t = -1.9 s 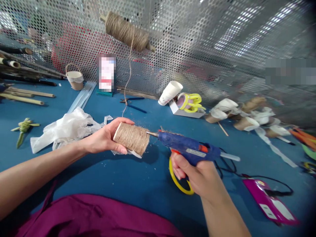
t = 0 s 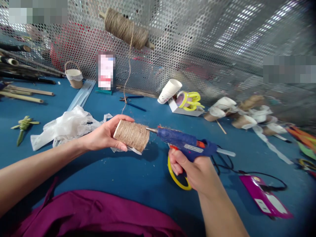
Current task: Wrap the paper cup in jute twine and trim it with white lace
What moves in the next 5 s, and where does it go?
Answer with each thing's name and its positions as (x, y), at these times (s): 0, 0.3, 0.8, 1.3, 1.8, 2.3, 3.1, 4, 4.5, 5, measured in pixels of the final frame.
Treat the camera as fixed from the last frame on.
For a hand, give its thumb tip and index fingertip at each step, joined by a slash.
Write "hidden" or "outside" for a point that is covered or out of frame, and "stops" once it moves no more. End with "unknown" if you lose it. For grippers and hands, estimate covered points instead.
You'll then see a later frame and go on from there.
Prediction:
twine-wrapped paper cup: (132, 136) (131, 132) (130, 128) (131, 130) (133, 136) (131, 133) (129, 127) (131, 132) (132, 134) (144, 131)
blue hot glue gun: (187, 144) (184, 147) (183, 150) (184, 149) (187, 144) (185, 138) (174, 119) (167, 124) stops
short white lace strip: (131, 149) (129, 146) (129, 143) (129, 145) (131, 151) (129, 147) (128, 138) (134, 143) (133, 145) (138, 135)
left hand: (128, 151)/(133, 122) (128, 148)/(131, 122) (127, 143)/(128, 123) (128, 148)/(129, 122) (128, 153)/(133, 124) (129, 149)/(130, 122) (129, 141)/(125, 124) (135, 143)/(132, 131) (136, 143)/(134, 133) (135, 153)/(132, 128)
right hand: (173, 148)/(173, 158) (170, 153)/(170, 161) (167, 157)/(167, 161) (170, 154)/(172, 161) (173, 149)/(174, 158) (173, 142)/(169, 147) (172, 120)/(172, 120) (143, 137)/(143, 137) (143, 141)/(141, 140) (149, 137)/(149, 141)

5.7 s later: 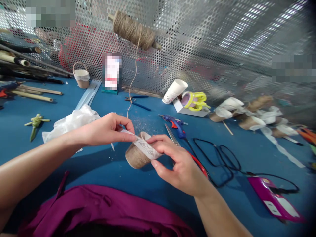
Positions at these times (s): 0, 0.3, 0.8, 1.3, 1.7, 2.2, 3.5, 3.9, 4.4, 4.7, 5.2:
twine-wrapped paper cup: (140, 152) (139, 155) (138, 161) (138, 165) (139, 168) (141, 153) (140, 139) stops
short white lace strip: (144, 146) (144, 150) (144, 155) (145, 158) (146, 157) (151, 143) (148, 135) (148, 137) (149, 139) (149, 140) (148, 137)
left hand: (138, 139)/(132, 141) (137, 141)/(128, 142) (135, 142)/(128, 142) (134, 144)/(126, 145) (135, 144)/(124, 147) (135, 123)/(131, 126) (144, 154)/(140, 121) (141, 154)/(142, 122) (139, 151)/(145, 125) (139, 150)/(147, 126) (137, 150)/(143, 122)
right hand: (154, 159)/(152, 158) (155, 162)/(153, 163) (154, 169)/(154, 170) (156, 172)/(152, 169) (157, 173)/(152, 167) (156, 161)/(152, 156) (154, 156)/(149, 145) (154, 155)/(149, 145) (155, 153)/(149, 139) (154, 152)/(150, 138) (156, 157)/(148, 138)

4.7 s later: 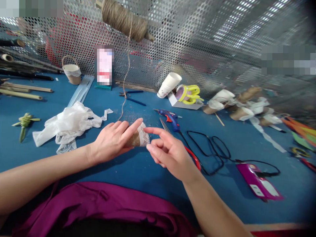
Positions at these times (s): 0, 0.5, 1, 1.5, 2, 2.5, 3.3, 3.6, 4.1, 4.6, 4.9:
twine-wrapped paper cup: (136, 136) (135, 134) (135, 133) (134, 133) (136, 136) (138, 138) (137, 137) (137, 137) (132, 125) (135, 130) (135, 130)
short white lace strip: (143, 134) (143, 131) (143, 130) (142, 129) (143, 133) (146, 136) (146, 136) (144, 141) (141, 132) (142, 141) (140, 144)
left hand: (135, 144)/(141, 120) (133, 144)/(138, 116) (139, 147)/(133, 117) (138, 138)/(135, 122) (139, 156)/(137, 116) (136, 149)/(145, 125) (134, 149)/(139, 124) (136, 149)/(136, 126) (138, 130)/(132, 123) (139, 140)/(135, 124) (140, 145)/(132, 122)
right hand: (148, 145)/(144, 131) (150, 150)/(143, 132) (151, 153)/(143, 134) (151, 150)/(144, 135) (149, 138)/(148, 133) (146, 139)/(146, 144) (156, 131)/(151, 126) (149, 141)/(147, 142) (152, 140)/(150, 137) (143, 139)/(143, 138) (147, 138)/(146, 135)

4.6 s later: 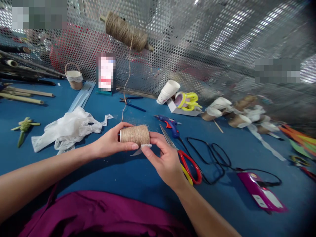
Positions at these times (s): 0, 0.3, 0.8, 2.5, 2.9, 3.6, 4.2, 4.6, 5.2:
twine-wrapped paper cup: (135, 136) (135, 136) (133, 132) (129, 128) (130, 128) (130, 130) (132, 134) stops
blue hot glue gun: (169, 124) (169, 124) (168, 123) (187, 153) (184, 152) (185, 150) (189, 148) stops
short white lace strip: (142, 148) (140, 151) (138, 147) (134, 143) (134, 143) (135, 145) (135, 150) stops
left hand: (139, 147)/(135, 130) (140, 152)/(132, 128) (137, 146)/(131, 125) (134, 142)/(127, 121) (134, 143)/(127, 121) (133, 146)/(129, 123) (134, 152)/(131, 124) stops
right hand: (143, 145)/(143, 144) (147, 145)/(146, 142) (168, 122)/(169, 121) (168, 157)/(178, 170) (167, 159)/(164, 156) (168, 156)/(169, 161) (171, 153)/(178, 167) (171, 155)/(181, 170) (171, 152)/(178, 166)

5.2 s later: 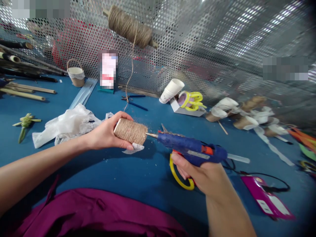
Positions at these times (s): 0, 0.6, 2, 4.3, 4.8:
short white lace strip: (135, 149) (136, 151) (137, 149) (138, 153) (139, 154)
left hand: (133, 150)/(130, 123) (134, 152)/(132, 124) (135, 150)/(131, 123) (134, 153)/(131, 123) (136, 156)/(132, 126)

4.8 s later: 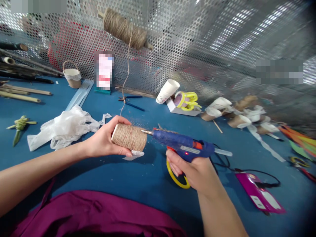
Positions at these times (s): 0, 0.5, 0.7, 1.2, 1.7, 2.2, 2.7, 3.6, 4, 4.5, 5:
twine-wrapped paper cup: (129, 138) (128, 133) (128, 132) (129, 135) (129, 138) (121, 121) (123, 123) (128, 132) (130, 138) (141, 137) (135, 142)
blue hot glue gun: (183, 145) (180, 151) (179, 151) (183, 147) (184, 141) (174, 119) (163, 119) stops
short white lace strip: (135, 155) (135, 149) (135, 149) (136, 152) (136, 156) (130, 135) (130, 136) (136, 137) (138, 141) (149, 135) (141, 144)
left hand: (132, 156)/(128, 126) (133, 150)/(127, 125) (133, 149)/(126, 125) (132, 155)/(127, 125) (131, 155)/(127, 124) (126, 133)/(119, 116) (128, 135)/(120, 117) (126, 118)/(135, 127) (129, 121)/(141, 134) (128, 147)/(143, 139) (130, 150)/(136, 149)
right hand: (166, 150)/(173, 162) (163, 156)/(168, 166) (164, 157)/(169, 169) (166, 153)/(169, 160) (167, 146)/(168, 153) (168, 119)/(168, 124) (164, 119)/(168, 120) (147, 149)/(141, 138) (143, 150)/(140, 149) (146, 145)/(146, 143) (143, 154)/(143, 154)

